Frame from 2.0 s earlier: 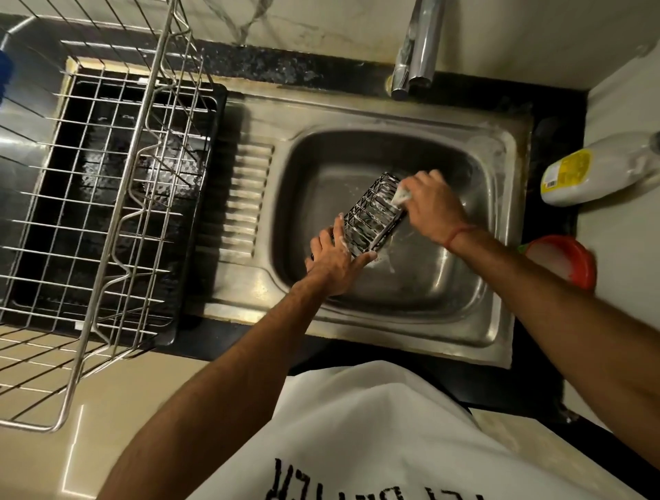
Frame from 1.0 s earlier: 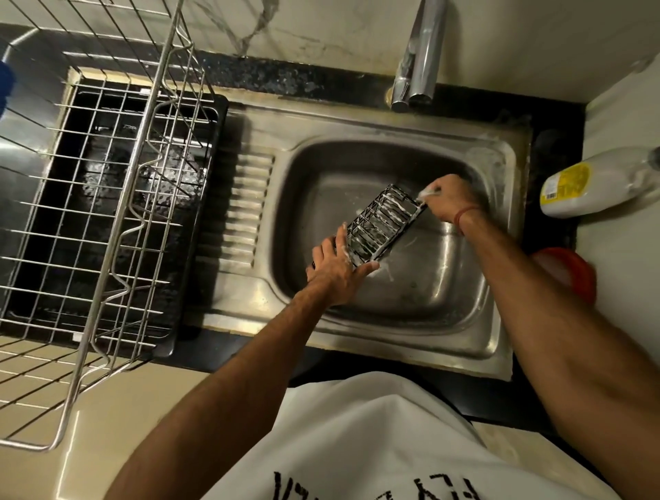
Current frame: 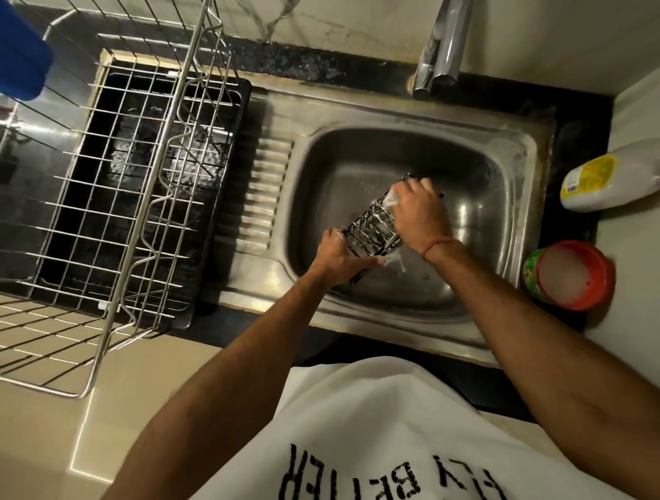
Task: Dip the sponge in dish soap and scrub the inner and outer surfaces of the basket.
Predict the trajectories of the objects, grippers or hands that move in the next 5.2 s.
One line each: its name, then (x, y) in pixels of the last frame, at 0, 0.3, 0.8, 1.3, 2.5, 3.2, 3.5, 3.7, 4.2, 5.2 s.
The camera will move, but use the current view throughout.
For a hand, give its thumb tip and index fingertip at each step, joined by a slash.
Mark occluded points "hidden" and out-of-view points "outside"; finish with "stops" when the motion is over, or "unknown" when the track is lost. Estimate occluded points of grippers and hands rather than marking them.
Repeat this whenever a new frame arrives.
black wire basket: (379, 225) (385, 220) (386, 221) (397, 203) (390, 221) (404, 216) (400, 218) (398, 217) (402, 223) (411, 211)
small soapy green sponge: (391, 200) (413, 214) (396, 227) (406, 208) (391, 200) (426, 189) (441, 215) (446, 211) (420, 211) (448, 210)
left hand: (381, 260)/(353, 247) (382, 260)/(349, 242) (375, 272)/(351, 230) (410, 219)/(366, 185) (418, 241)/(383, 198) (418, 238)/(383, 190) (418, 239)/(380, 189) (414, 238)/(378, 188) (418, 247)/(385, 195) (426, 249)/(399, 181)
right hand: (399, 203)/(397, 194) (425, 225)/(415, 216) (393, 233)/(393, 226) (396, 209)/(402, 204) (396, 196)/(393, 193) (419, 188)/(420, 190) (435, 214)/(431, 210) (440, 213)/(440, 208) (416, 212)/(420, 208) (442, 214)/(446, 203)

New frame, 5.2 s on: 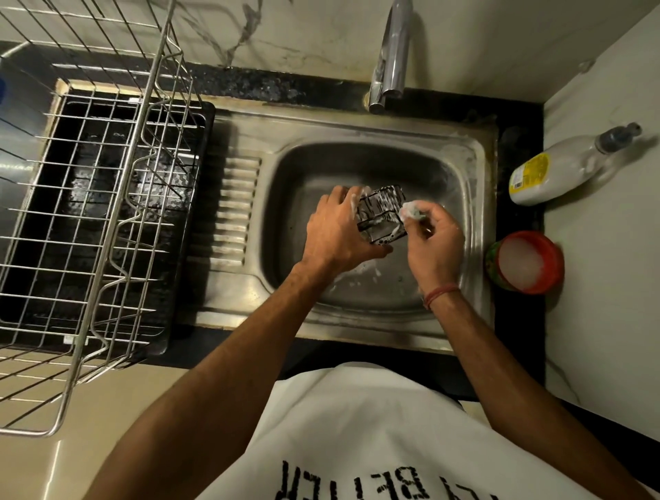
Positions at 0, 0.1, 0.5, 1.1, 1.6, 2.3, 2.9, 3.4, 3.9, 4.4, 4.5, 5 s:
black wire basket: (377, 215) (376, 211) (358, 216) (348, 225) (351, 228) (351, 227) (349, 228) (348, 229) (349, 226) (349, 231) stops
small soapy green sponge: (411, 211) (409, 213) (391, 263) (381, 258) (375, 259) (377, 187) (359, 182) (351, 184) (359, 284) (347, 187) (345, 189) (336, 185)
left hand: (395, 250)/(364, 188) (394, 258)/(365, 187) (369, 277)/(371, 228) (341, 274)/(358, 259) (350, 273)/(327, 213) (351, 272)/(330, 214) (349, 273)/(331, 215) (349, 274)/(330, 216) (348, 276)/(330, 217) (350, 275)/(331, 217) (350, 274)/(331, 216) (351, 275)/(306, 223)
right hand: (406, 216)/(409, 206) (404, 217)/(405, 207) (393, 268)/(387, 259) (378, 262)/(378, 255) (374, 261)/(373, 253) (374, 193)/(377, 182) (362, 183)/(358, 177) (354, 184)/(349, 178) (361, 286)/(355, 284) (349, 188)/(344, 179) (347, 191)/(342, 184) (338, 187)/(333, 180)

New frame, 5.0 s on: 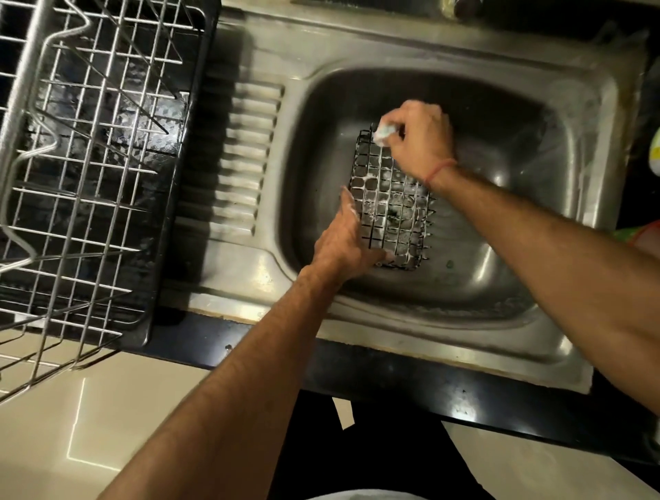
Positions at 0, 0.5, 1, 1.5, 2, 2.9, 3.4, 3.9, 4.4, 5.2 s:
black wire basket: (392, 201) (391, 207) (396, 206) (393, 182) (391, 171) (398, 153) (403, 146) (405, 158) (415, 177) (395, 213)
small soapy green sponge: (385, 133) (364, 137) (349, 173) (394, 195) (412, 192) (372, 205) (360, 197) (376, 212) (421, 198) (409, 156)
left hand: (393, 258)/(338, 185) (403, 255)/(361, 207) (393, 251)/(350, 212) (395, 251)/(362, 213) (399, 249)/(343, 173) (415, 238)/(362, 199) (423, 244)/(365, 207) (428, 249)/(371, 209) (406, 216)/(416, 210) (399, 103)/(424, 143)
right hand: (387, 136)/(381, 126) (370, 140)/(360, 133) (354, 173)/(344, 168) (397, 195)/(394, 182) (407, 194)/(410, 186) (377, 199)/(368, 199) (360, 195)/(355, 194) (376, 208)/(372, 210) (424, 197)/(414, 189) (414, 154)/(398, 131)

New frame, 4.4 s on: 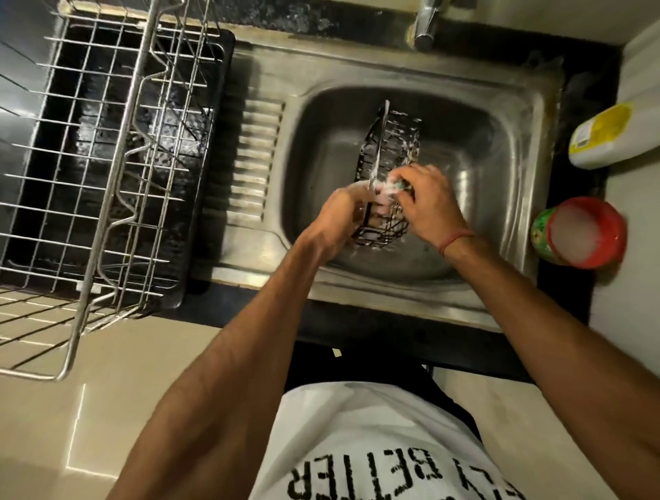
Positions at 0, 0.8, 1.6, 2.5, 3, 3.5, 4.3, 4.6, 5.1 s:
black wire basket: (388, 170) (374, 197) (352, 171) (361, 163) (352, 150) (342, 136) (362, 142) (361, 147) (360, 151)
small soapy green sponge: (394, 187) (380, 152) (382, 127) (375, 146) (359, 135) (362, 145) (374, 136) (374, 146) (387, 123)
left hand: (382, 199)/(390, 196) (372, 114)/(393, 144) (388, 165)/(380, 147) (343, 142)/(347, 162) (329, 108)/(338, 131) (311, 99)/(323, 121) (330, 166)/(344, 159) (330, 178)/(341, 160) (333, 185)/(338, 165)
right hand: (397, 185)/(389, 180) (383, 151)/(371, 135) (382, 126)/(376, 111) (387, 152)/(375, 141) (370, 132)/(359, 125) (369, 143)/(357, 137) (372, 145)/(383, 133) (374, 151)/(378, 137) (385, 124)/(384, 119)

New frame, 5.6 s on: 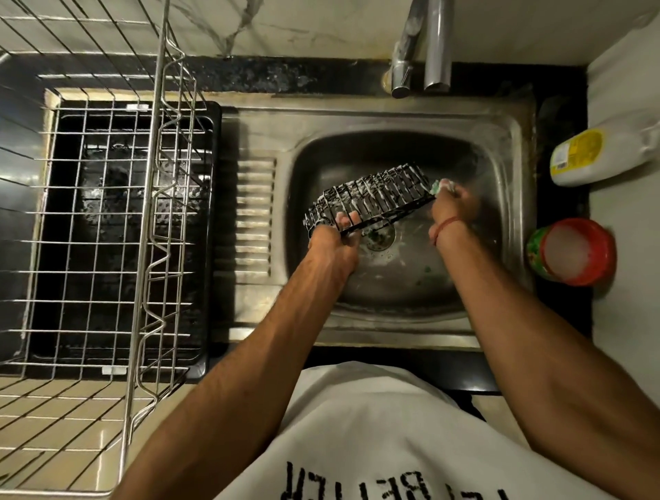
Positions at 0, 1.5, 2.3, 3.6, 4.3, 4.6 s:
black wire basket: (367, 200) (374, 210) (377, 215) (392, 227) stops
small soapy green sponge: (443, 187) (387, 201) (406, 228) (479, 191) (638, 247) (593, 246)
left hand: (326, 229)/(336, 222) (350, 242)/(391, 264) (340, 241)/(366, 271) (419, 208)/(410, 161) (579, 246)/(605, 191) (561, 245)/(592, 190)
right hand: (442, 181)/(438, 184) (380, 205)/(383, 197) (399, 231)/(401, 219) (480, 202)/(484, 178) (628, 260)/(649, 241) (593, 262)/(586, 243)

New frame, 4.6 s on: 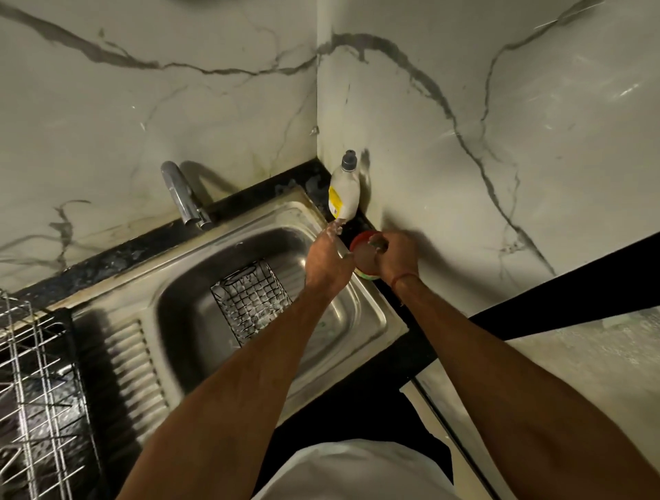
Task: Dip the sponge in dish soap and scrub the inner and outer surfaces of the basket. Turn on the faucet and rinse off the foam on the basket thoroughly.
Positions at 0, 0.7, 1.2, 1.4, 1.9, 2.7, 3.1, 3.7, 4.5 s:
black wire basket: (253, 301) (253, 301) (253, 301) (253, 301) (253, 301) (253, 301) (257, 305) (254, 311) (256, 316)
chrome faucet handle: (201, 214) (201, 214) (201, 214) (201, 214) (197, 219) (193, 230) stops
left hand: (349, 255)/(339, 218) (322, 263)/(310, 229) (240, 264)/(227, 240) (217, 270)/(199, 243) (186, 287)/(178, 276) (239, 312)/(233, 309) (240, 323)/(226, 311) (244, 324)/(215, 321) (228, 278)/(225, 287)
right hand: (382, 253)/(372, 244) (344, 237)/(342, 223) (245, 242)/(233, 222) (225, 235)/(214, 219) (204, 225)/(185, 223) (257, 311)/(244, 295) (250, 326)/(234, 301) (243, 312)/(241, 284) (246, 327)/(231, 305)

